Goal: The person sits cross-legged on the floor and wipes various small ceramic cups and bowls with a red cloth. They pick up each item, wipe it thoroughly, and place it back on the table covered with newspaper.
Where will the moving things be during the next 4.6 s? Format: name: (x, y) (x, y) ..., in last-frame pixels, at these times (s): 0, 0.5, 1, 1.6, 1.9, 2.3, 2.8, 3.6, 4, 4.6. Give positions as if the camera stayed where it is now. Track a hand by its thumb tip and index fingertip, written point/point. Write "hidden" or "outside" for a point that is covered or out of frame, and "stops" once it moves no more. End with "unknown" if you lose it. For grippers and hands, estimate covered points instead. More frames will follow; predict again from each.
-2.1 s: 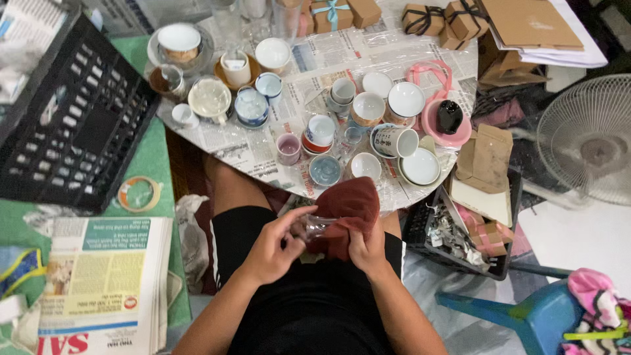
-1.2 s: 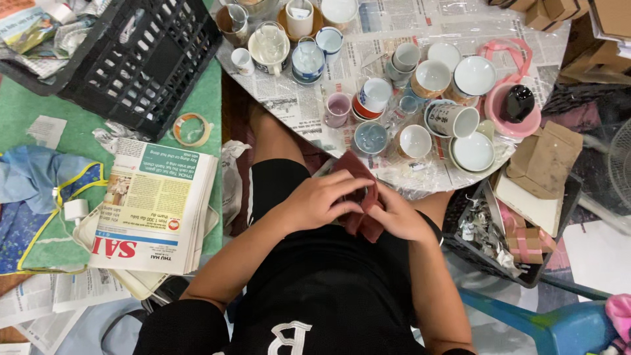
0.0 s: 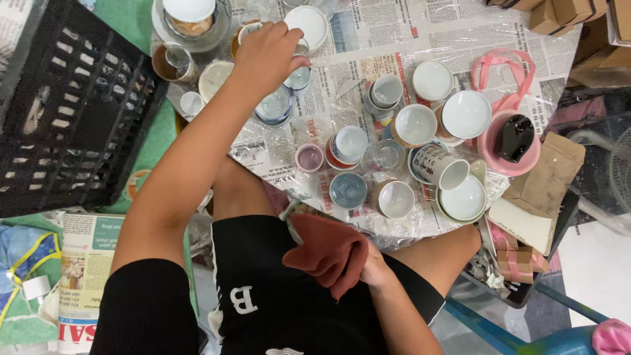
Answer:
red cloth: (327, 250) (325, 244) (336, 242) (340, 246) (387, 314) (295, 318) (331, 272) (341, 329) (358, 246) (335, 345)
small clear glass: (299, 49) (301, 63) stops
blue and white patterned teacup: (350, 143) (350, 143) (355, 137) (333, 119) (293, 221) (299, 259) (309, 327) (321, 345) (317, 309) (324, 344)
left hand: (309, 64)/(298, 36) (303, 70)/(299, 49) (348, 157)/(361, 113) (337, 151)/(327, 97) (267, 230)/(303, 202) (288, 273)/(315, 246) (317, 336)/(313, 306) outside/(329, 311) (308, 320)/(321, 297) outside/(335, 315)
right hand: (341, 244)/(330, 233) (346, 238)/(336, 234) (352, 228)/(332, 225) (365, 230)/(342, 223) (381, 268)/(396, 301) (327, 331)/(319, 322) (328, 312)/(317, 299) (333, 307)/(325, 287) (337, 292)/(331, 282) (330, 332)/(322, 304)

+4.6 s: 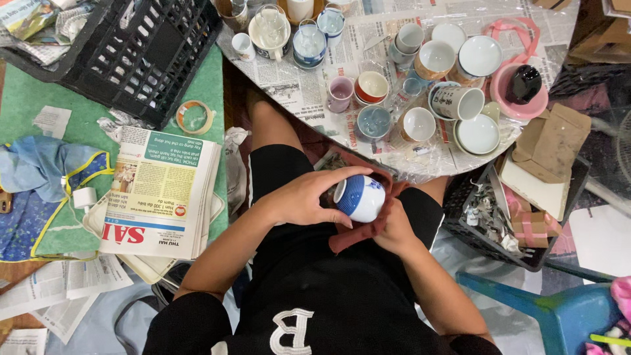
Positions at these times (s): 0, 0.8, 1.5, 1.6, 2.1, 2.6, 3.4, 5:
red cloth: (363, 231) (394, 194) (320, 198) (325, 205) (325, 212) (327, 199) (287, 190) (312, 176)
blue and white patterned teacup: (359, 198) (331, 189) hidden hidden hidden hidden (272, 158) (327, 206)
left hand: (349, 229)/(369, 170) (327, 221)/(331, 161) (319, 194)/(336, 172) (326, 199)/(343, 173) (341, 209)/(361, 180) (330, 205)/(345, 176) (297, 177)/(312, 151) (307, 181)/(337, 170)
right hand: (358, 217)/(351, 197) (414, 169)/(391, 159) (347, 207)/(341, 167) (363, 202)/(354, 168) (365, 212)/(357, 186) (378, 188)/(368, 175) (381, 192)/(388, 158) (325, 218)/(324, 176)

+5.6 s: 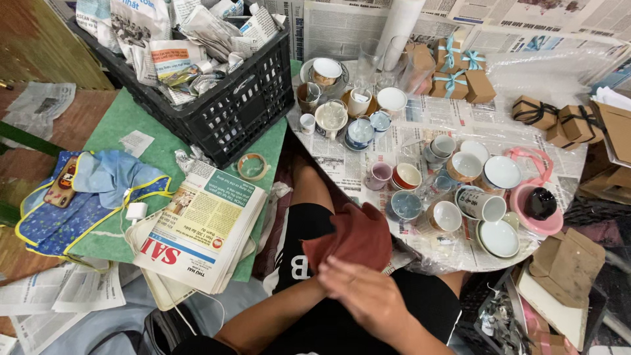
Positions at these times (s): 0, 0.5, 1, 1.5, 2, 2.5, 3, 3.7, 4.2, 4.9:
red cloth: (353, 238) (341, 277) (371, 268) (372, 266) (397, 282) (389, 272) (356, 296) (381, 287) (356, 266) (361, 267)
blue and white patterned teacup: hidden hidden hidden hidden (369, 264) (358, 267) (349, 269) (362, 263) hidden hidden
left hand: (373, 270)/(377, 254) (363, 280)/(381, 265) (399, 270)/(414, 249) (379, 271)/(385, 251) (382, 296)/(388, 252) (369, 248)/(379, 253) (364, 276)/(372, 260) (372, 291)/(379, 250) (379, 266)/(387, 241) (367, 279)/(380, 258)
right hand: (332, 294)/(325, 275) (359, 279)/(363, 243) (430, 269)/(421, 225) (389, 280)/(389, 272) (390, 295)/(391, 262) (388, 283)/(393, 260) (367, 306)/(364, 293) (377, 297)/(380, 277) (366, 292)/(368, 247) (364, 299)/(380, 249)

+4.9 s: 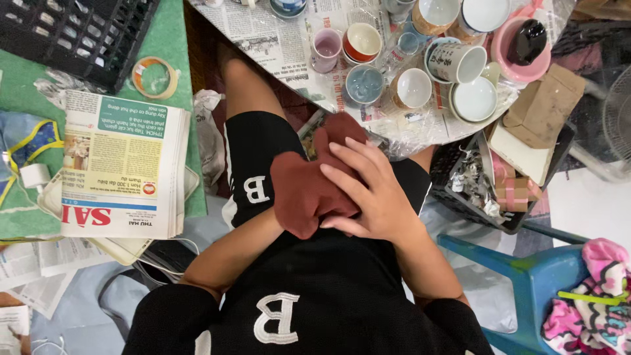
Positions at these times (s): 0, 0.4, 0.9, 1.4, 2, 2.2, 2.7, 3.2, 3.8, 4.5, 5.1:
red cloth: (315, 184) (315, 201) (319, 205) (330, 193) (350, 192) (341, 186) (300, 179) (317, 179) (324, 150) (327, 161) (330, 186)
left hand: (327, 193)/(341, 161) (341, 214)/(359, 181) (346, 226)/(366, 190) (354, 214)/(374, 183) (360, 202)/(370, 172) (350, 200)/(356, 156) (321, 169)/(334, 151) (340, 188)/(343, 156) (343, 182)/(338, 157) (328, 208)/(317, 135) (340, 210)/(336, 155)
right hand: (321, 227)/(328, 168) (325, 248)/(322, 192) (345, 242)/(338, 207) (377, 192)/(369, 146) (393, 162)/(366, 131) (386, 190)/(373, 135) (324, 203)/(315, 167) (344, 179)/(338, 138) (355, 179)/(352, 164) (331, 197)/(338, 181) (339, 197)/(328, 185)

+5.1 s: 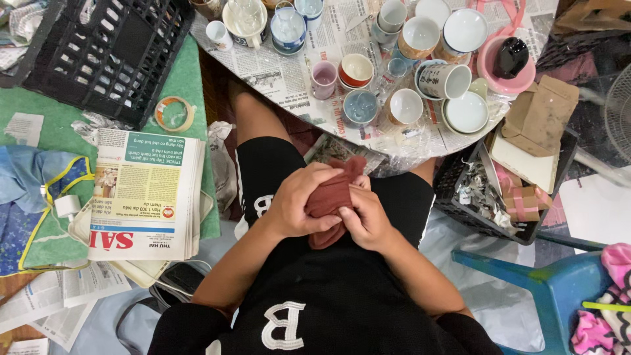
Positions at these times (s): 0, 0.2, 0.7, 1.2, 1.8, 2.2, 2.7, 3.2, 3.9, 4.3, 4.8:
red cloth: (332, 199) (338, 199) (335, 197) (326, 170) (311, 154) (339, 161) (344, 162) (327, 178) (339, 192) (364, 167) (356, 178)
blue and white patterned teacup: hidden hidden hidden hidden hidden (313, 146) (318, 140) (296, 162) (309, 170) (277, 101) (266, 60)
left hand: (342, 221)/(337, 170) (340, 206)/(341, 171) (346, 216)/(345, 169) (331, 187)/(319, 140) (311, 149)/(314, 136) (312, 140)/(324, 126) (313, 145)/(315, 127) (301, 175)/(309, 154) (317, 194)/(312, 151) (296, 121)/(273, 81) (280, 75)/(255, 44)
right hand: (342, 210)/(331, 199) (349, 205)/(337, 190) (355, 197)/(341, 188) (333, 194)/(331, 175) (315, 184)/(311, 165) (364, 150)/(347, 139) (366, 175)/(352, 162) (328, 195)/(328, 186) (337, 178)/(326, 172) (379, 161)/(364, 149) (378, 171)/(369, 159)

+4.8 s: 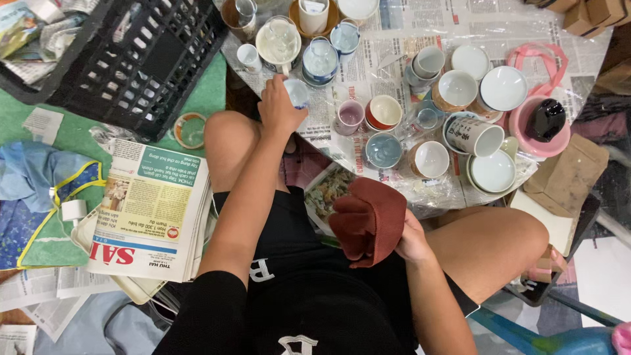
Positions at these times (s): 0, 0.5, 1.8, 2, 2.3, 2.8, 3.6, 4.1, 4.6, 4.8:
red cloth: (369, 221) (375, 211) (391, 210) (413, 190) (361, 177) (361, 190) (364, 205) (375, 191) (372, 199) (377, 176)
small pink cup: (349, 116) (349, 116) (337, 161) (342, 175) (338, 190) (341, 193) (336, 179) (346, 185) (344, 192) (354, 189)
left hand: (306, 109)/(286, 77) (321, 106)/(310, 72) (331, 163)/(332, 149) (332, 168)/(341, 161) (332, 171)/(343, 168) (345, 188)/(343, 176) (333, 169)/(339, 168) (351, 192)/(361, 181) (355, 209)/(355, 180) (369, 199)/(359, 177)
right hand: (392, 218)/(384, 203) (396, 198)/(372, 186) (420, 201)/(388, 176) (406, 198)/(398, 183) (369, 213)/(357, 201) (364, 215)/(354, 215) (363, 210)/(364, 202) (353, 214)/(366, 188) (353, 225)/(366, 190) (353, 209)/(364, 176)

